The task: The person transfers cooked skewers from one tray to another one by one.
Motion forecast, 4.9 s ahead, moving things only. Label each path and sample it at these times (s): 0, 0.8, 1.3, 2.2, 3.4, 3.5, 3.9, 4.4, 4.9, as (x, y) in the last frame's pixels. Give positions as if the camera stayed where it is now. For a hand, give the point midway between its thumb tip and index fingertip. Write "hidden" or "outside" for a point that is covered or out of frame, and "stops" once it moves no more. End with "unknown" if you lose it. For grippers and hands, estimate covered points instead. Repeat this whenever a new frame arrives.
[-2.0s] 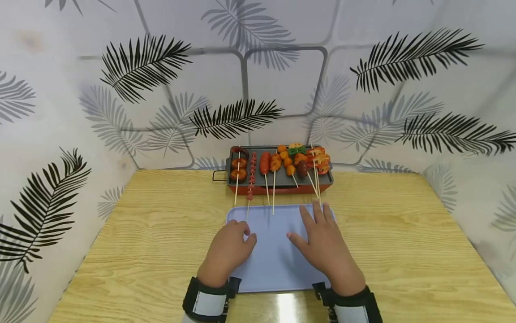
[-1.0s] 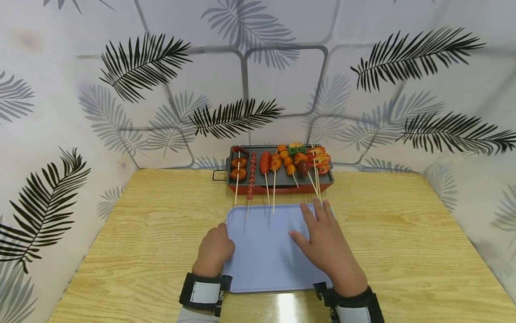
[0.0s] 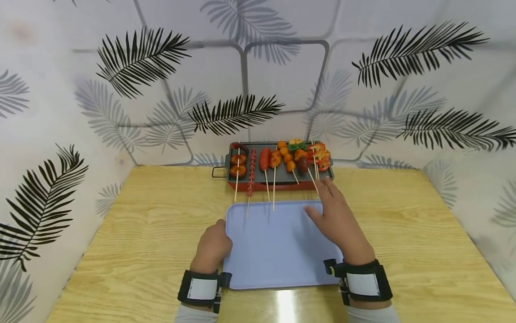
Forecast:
shrimp skewer: (322, 157) (322, 157) (322, 157) (320, 158) (322, 159) (323, 159) (325, 159) (330, 158) (334, 161)
right hand: (309, 192) (318, 186) (314, 185) (313, 186) (315, 187) (315, 188) (315, 189) (317, 192) (320, 193)

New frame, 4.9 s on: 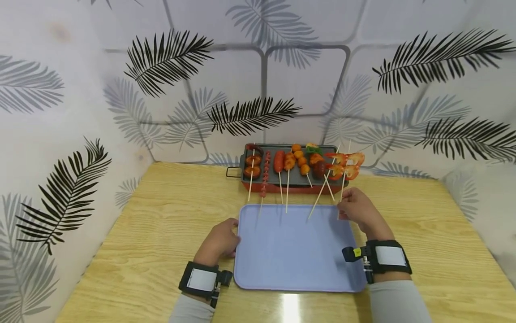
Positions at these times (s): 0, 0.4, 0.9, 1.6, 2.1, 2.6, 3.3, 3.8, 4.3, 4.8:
shrimp skewer: (350, 165) (355, 162) (362, 164) (358, 179) (358, 187) (360, 200) (353, 217) (347, 224) (344, 226) (336, 224)
right hand: (334, 197) (339, 194) (345, 196) (346, 215) (347, 225) (351, 238) (351, 254) (348, 259) (347, 261) (347, 247)

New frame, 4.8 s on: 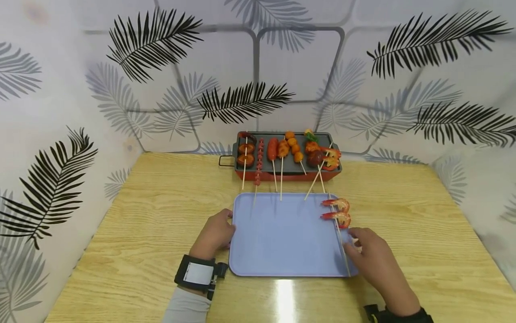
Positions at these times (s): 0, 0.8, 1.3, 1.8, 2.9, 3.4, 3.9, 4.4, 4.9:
right hand: (340, 233) (335, 220) (334, 211) (329, 196) (316, 180) (324, 182) (329, 184) (328, 185) (325, 188)

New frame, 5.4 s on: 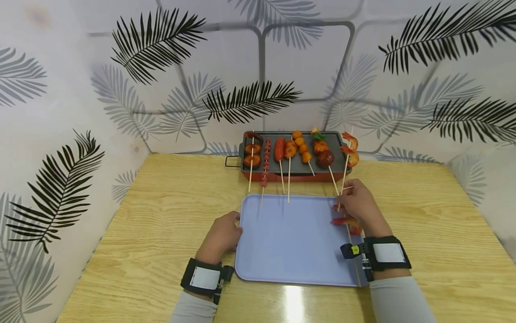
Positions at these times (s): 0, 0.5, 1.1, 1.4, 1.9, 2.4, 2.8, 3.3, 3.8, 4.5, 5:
shrimp skewer: (351, 150) (359, 148) (362, 163) (363, 173) (365, 197) (358, 201) (346, 205) (340, 208) (338, 207) (330, 207) (330, 207)
right hand: (335, 189) (340, 193) (348, 211) (353, 220) (360, 242) (356, 246) (349, 249) (343, 248) (341, 247) (343, 230) (340, 228)

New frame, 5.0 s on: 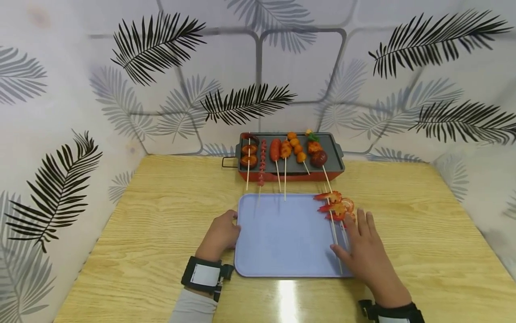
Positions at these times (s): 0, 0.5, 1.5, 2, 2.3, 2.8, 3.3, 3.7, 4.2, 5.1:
mixed meat and vegetable skewer: (315, 148) (315, 148) (315, 148) (315, 148) (315, 148) (315, 149) (315, 148) (318, 144) (326, 144) (334, 178)
right hand: (334, 225) (331, 211) (316, 179) (322, 176) (323, 174) (323, 175) (322, 174) (324, 174) (326, 178) (337, 210)

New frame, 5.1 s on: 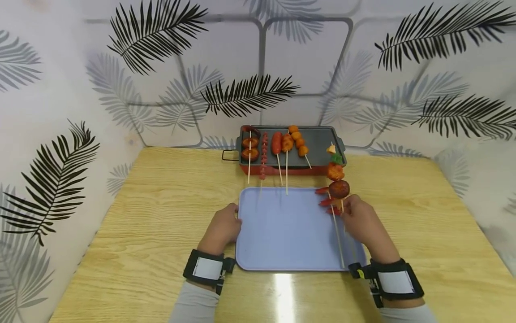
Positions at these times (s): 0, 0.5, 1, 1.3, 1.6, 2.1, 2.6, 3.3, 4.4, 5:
mixed meat and vegetable skewer: (336, 173) (333, 188) (325, 199) (322, 203) (320, 206) stops
right hand: (339, 205) (338, 220) (332, 229) (329, 233) (326, 235) (326, 237) (329, 235) (330, 219) (327, 206) (322, 188)

